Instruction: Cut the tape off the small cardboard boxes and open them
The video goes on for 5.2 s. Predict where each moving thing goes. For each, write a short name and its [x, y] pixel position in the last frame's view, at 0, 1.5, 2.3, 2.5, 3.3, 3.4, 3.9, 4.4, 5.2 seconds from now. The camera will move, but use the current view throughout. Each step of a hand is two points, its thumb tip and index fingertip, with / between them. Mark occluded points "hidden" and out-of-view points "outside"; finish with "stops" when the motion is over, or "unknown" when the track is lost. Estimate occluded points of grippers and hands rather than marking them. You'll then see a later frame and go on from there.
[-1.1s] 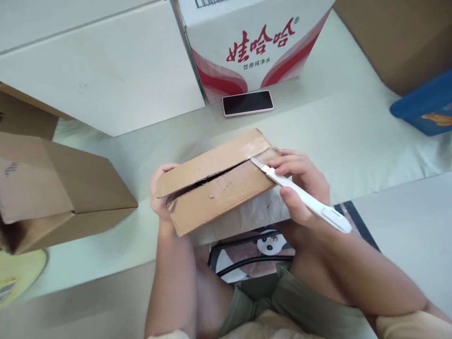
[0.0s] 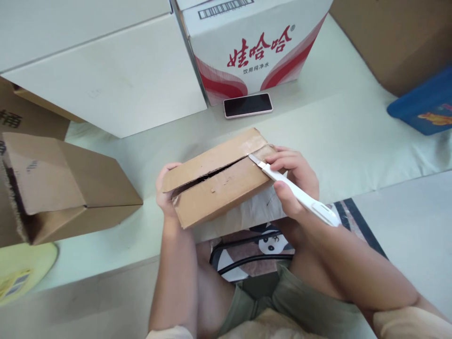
small taped cardboard box: [219, 178] [207, 183] [217, 168] [217, 169] [219, 165] stops
white utility knife: [295, 190] [263, 193] [273, 181] [272, 181] [269, 182] [269, 182] [265, 185] stops
left hand: [179, 179]/[182, 172] [172, 181]/[169, 178] [181, 169]/[159, 174] [181, 169]/[165, 190] [185, 178]/[185, 176] [185, 178]/[185, 176] [177, 171]/[175, 188] [177, 171]/[178, 179] [175, 172]/[177, 181]
right hand: [271, 184]/[268, 174] [243, 180]/[242, 191] [257, 164]/[250, 172] [257, 165]/[250, 173] [256, 166]/[252, 176] [255, 166]/[251, 176] [252, 167]/[249, 180] stops

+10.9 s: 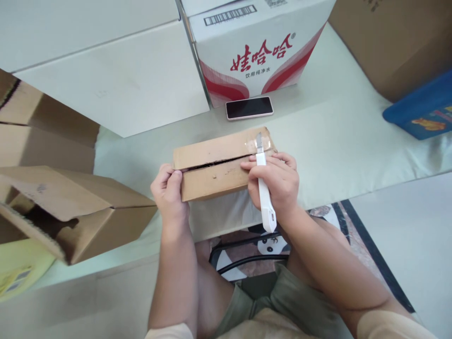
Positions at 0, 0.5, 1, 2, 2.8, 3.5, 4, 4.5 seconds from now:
white utility knife: [264, 186] [264, 185] [265, 185] [264, 185] [264, 185] [265, 185] [268, 184] [278, 179]
left hand: [179, 169]/[178, 183] [179, 168]/[177, 183] [179, 169]/[177, 183] [179, 170]/[177, 184] [179, 168]/[178, 183] [179, 169]/[177, 185] [177, 170]/[175, 186] [197, 185]/[189, 175]
right hand: [254, 171]/[250, 180] [254, 170]/[249, 181] [253, 171]/[249, 181] [253, 170]/[249, 180] [253, 171]/[249, 181] [254, 171]/[250, 181] [256, 169]/[253, 180] [264, 167]/[261, 176]

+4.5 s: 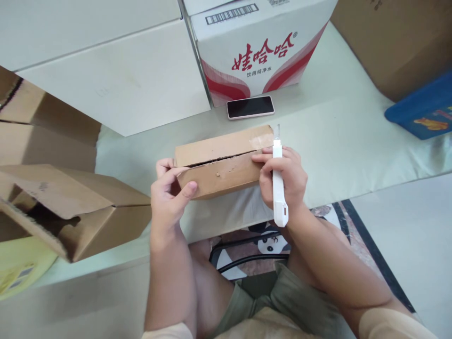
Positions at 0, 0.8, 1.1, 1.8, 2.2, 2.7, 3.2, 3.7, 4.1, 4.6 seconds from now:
small taped cardboard box: [223, 163] [219, 182] [220, 182] [212, 168] [219, 165] [221, 162] stops
white utility knife: [279, 178] [286, 194] [287, 190] [336, 181] [325, 186] [336, 186] [334, 181] [323, 169] [323, 173] [327, 168]
left hand: [198, 184]/[191, 174] [175, 178]/[178, 183] [178, 177]/[178, 184] [165, 164]/[161, 179] [176, 166]/[177, 173] [177, 163]/[178, 169] stops
right hand: [265, 166]/[262, 175] [264, 177]/[263, 191] [263, 177]/[263, 187] [318, 168]/[303, 169] [292, 177]/[295, 171] [305, 178]/[311, 178] [305, 170]/[311, 172] [326, 150]/[300, 160] [283, 155]/[294, 158] [304, 147]/[300, 162]

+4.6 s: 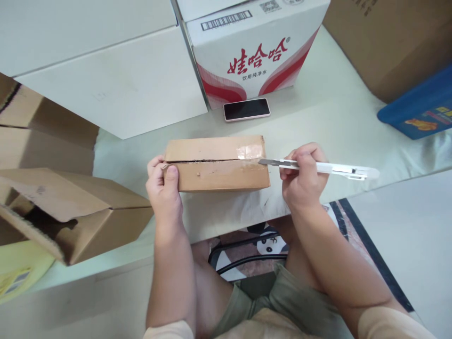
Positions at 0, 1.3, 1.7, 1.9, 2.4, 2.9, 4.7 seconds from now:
small taped cardboard box: [218, 163] [218, 163] [219, 164] [219, 164] [219, 164] [219, 164] [202, 151]
white utility knife: [319, 169] [313, 170] [313, 170] [313, 170] [312, 171] [307, 172] [302, 162]
left hand: [174, 166]/[176, 171] [174, 167]/[178, 170] [174, 167]/[178, 170] [174, 167]/[178, 170] [175, 167]/[178, 170] [175, 168]/[177, 171] [136, 171]/[150, 166]
right hand: [297, 148]/[294, 163] [288, 156]/[288, 170] [286, 156]/[288, 171] [286, 156]/[289, 171] [286, 156]/[289, 171] [280, 157]/[283, 174] [288, 138]/[279, 145]

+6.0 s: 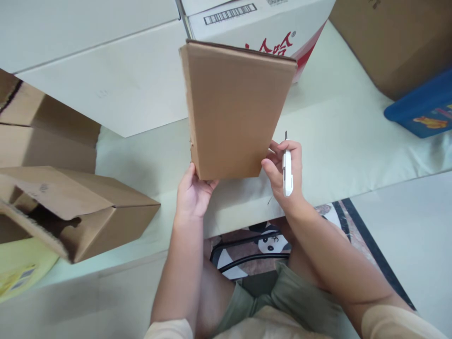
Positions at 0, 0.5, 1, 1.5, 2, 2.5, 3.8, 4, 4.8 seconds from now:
small taped cardboard box: [233, 111] [235, 122] [233, 116] [224, 122] [220, 135] stops
white utility knife: [287, 169] [284, 170] [286, 169] [283, 168] [286, 168] [287, 170] [282, 171] [280, 172] [299, 165]
left hand: [194, 160]/[200, 160] [200, 159]/[205, 164] [192, 163]/[191, 158] [170, 163]/[176, 162] [166, 169]/[169, 172] [163, 172]/[166, 176] stops
right hand: [261, 162]/[278, 152] [259, 159]/[274, 155] [263, 157]/[273, 156] [261, 158]/[269, 157] [264, 156]/[269, 156] [265, 156]/[270, 156] [261, 160]/[266, 158] [259, 162]/[265, 160] [281, 152]/[292, 150]

